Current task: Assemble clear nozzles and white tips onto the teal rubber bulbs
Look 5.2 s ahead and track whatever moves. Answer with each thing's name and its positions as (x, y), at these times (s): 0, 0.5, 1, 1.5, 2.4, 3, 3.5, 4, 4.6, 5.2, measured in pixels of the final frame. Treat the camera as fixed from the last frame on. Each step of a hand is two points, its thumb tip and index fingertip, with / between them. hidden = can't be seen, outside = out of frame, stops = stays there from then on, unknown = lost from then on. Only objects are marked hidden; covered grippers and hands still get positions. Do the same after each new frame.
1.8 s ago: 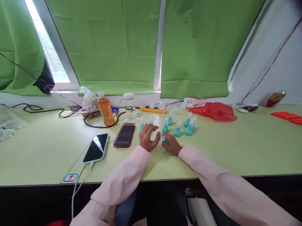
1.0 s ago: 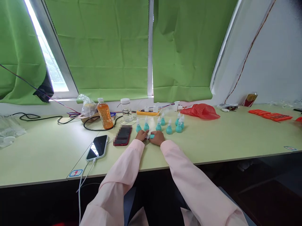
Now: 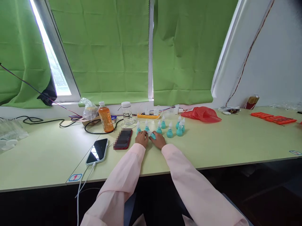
clear plastic nozzle: (150, 134) (151, 134) (151, 134) (152, 134) (153, 134) (148, 137) hidden hidden hidden (144, 142)
right hand: (150, 138)/(151, 135) (150, 137)/(152, 138) (151, 138)/(152, 137) (152, 138)/(154, 136) (153, 138)/(155, 137) (148, 142)/(147, 139) (147, 142)/(147, 140) (148, 140)/(147, 139) (148, 139)/(147, 139) (151, 133)/(152, 133)

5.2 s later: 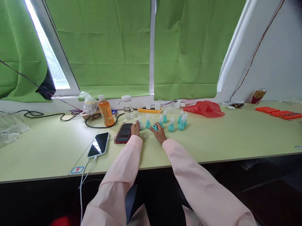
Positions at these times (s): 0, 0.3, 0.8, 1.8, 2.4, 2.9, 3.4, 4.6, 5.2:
teal rubber bulb: (140, 126) (140, 126) (140, 126) (140, 126) (141, 124) (146, 130) stops
clear plastic nozzle: (139, 119) (139, 119) (139, 119) (139, 119) (140, 117) (150, 128) (152, 129) (147, 125) (148, 126)
right hand: (152, 128)/(153, 128) (154, 127)/(156, 125) (152, 128)/(153, 126) (151, 130)/(153, 127) (152, 129)/(154, 125) (153, 126)/(153, 128) (155, 125)/(156, 132) (161, 122)/(160, 129) (159, 128)/(160, 131)

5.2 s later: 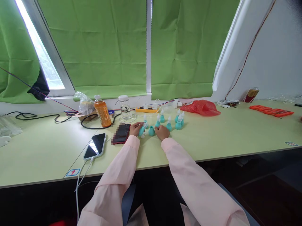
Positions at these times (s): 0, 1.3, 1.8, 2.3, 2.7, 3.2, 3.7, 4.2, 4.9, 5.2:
teal rubber bulb: (142, 131) (149, 137) (149, 137) (149, 138) (149, 136) (148, 137) (148, 136) (148, 136) (150, 132) (149, 129)
clear plastic nozzle: (145, 126) (149, 128) (149, 129) (149, 129) (150, 128) (149, 129) (149, 128) (149, 127) (155, 125) (155, 124)
left hand: (144, 123)/(145, 124) (148, 128)/(148, 127) (149, 129)/(148, 129) (148, 128)/(147, 129) (145, 128)/(145, 128) (145, 129)/(147, 128) (149, 128)/(148, 127) (147, 126)/(147, 127) (143, 130)/(146, 127) (149, 129)/(149, 125)
right hand: (156, 127)/(157, 130) (149, 127)/(149, 129) (149, 127)/(149, 130) (149, 127)/(149, 129) (149, 126)/(150, 128) (148, 127)/(148, 129) (150, 126)/(149, 127) (150, 126)/(149, 127) (153, 123)/(153, 124) (154, 123)/(152, 124)

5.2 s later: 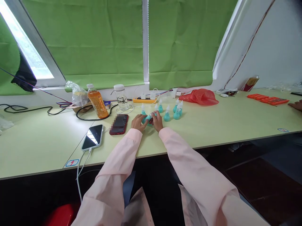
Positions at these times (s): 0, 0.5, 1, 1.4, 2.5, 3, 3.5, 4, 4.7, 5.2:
teal rubber bulb: (143, 114) (143, 114) (143, 114) (143, 114) (142, 110) (150, 120) (150, 121) (153, 118) stops
clear plastic nozzle: (153, 114) (153, 118) (155, 118) (159, 117) hidden hidden hidden hidden hidden hidden
clear plastic nozzle: (143, 109) (143, 109) (143, 109) (143, 109) (137, 103) (145, 114) (146, 117) (150, 113) stops
left hand: (147, 120)/(148, 116) (150, 125)/(150, 120) (149, 123)/(149, 120) (145, 117)/(142, 115) (142, 109)/(143, 103) (146, 112)/(144, 112) (137, 110)/(141, 117) (144, 116)/(145, 118) (147, 114)/(149, 114) (148, 114)/(148, 114)
right hand: (152, 113)/(151, 114) (150, 114)/(153, 120) (155, 110)/(156, 117) (162, 110)/(159, 116) (149, 118)/(152, 112) (147, 121)/(148, 118) (148, 122)/(149, 120) (152, 118)/(151, 118) (152, 114)/(150, 116) (153, 112)/(149, 117)

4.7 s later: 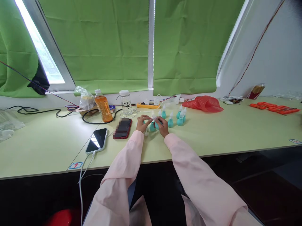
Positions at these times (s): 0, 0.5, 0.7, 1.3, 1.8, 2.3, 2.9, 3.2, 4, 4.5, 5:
teal rubber bulb: (158, 125) (157, 126) (157, 126) (157, 127) (158, 126) (157, 126) (160, 124) (159, 124) (153, 129) stops
clear plastic nozzle: (155, 119) (154, 119) (154, 119) (153, 121) (154, 119) (153, 119) (159, 116) (159, 117) (148, 126) hidden hidden
left hand: (151, 120)/(152, 119) (152, 120)/(152, 120) (152, 120)/(152, 120) (151, 121)/(152, 122) (151, 121)/(152, 122) (153, 121)/(153, 122) (148, 121)/(149, 121) (148, 122)/(149, 122) (154, 121)/(150, 126) (150, 118)/(146, 127) (150, 118)/(147, 126)
right hand: (156, 119)/(154, 121) (156, 118)/(153, 122) (155, 118)/(153, 122) (155, 118)/(153, 123) (156, 117)/(154, 121) (156, 118)/(154, 122) (161, 115)/(158, 120) (159, 116)/(157, 120) (148, 131)/(149, 129) stops

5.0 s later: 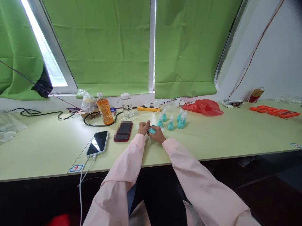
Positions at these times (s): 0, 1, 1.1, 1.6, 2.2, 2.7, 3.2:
teal rubber bulb with nozzle: (170, 126) (170, 126) (170, 126) (170, 126) (171, 125) (171, 124) (163, 122)
left hand: (151, 121)/(148, 129) (138, 120)/(138, 118) (137, 123)/(139, 119) (139, 127)/(143, 123) (140, 125)/(142, 122) (139, 125)/(142, 122) (142, 118)/(143, 117)
right hand: (149, 133)/(151, 134) (150, 129)/(148, 129) (149, 129)/(148, 128) (147, 129)/(148, 129) (166, 120)/(171, 112) (170, 123)/(172, 113) (162, 122)/(161, 113)

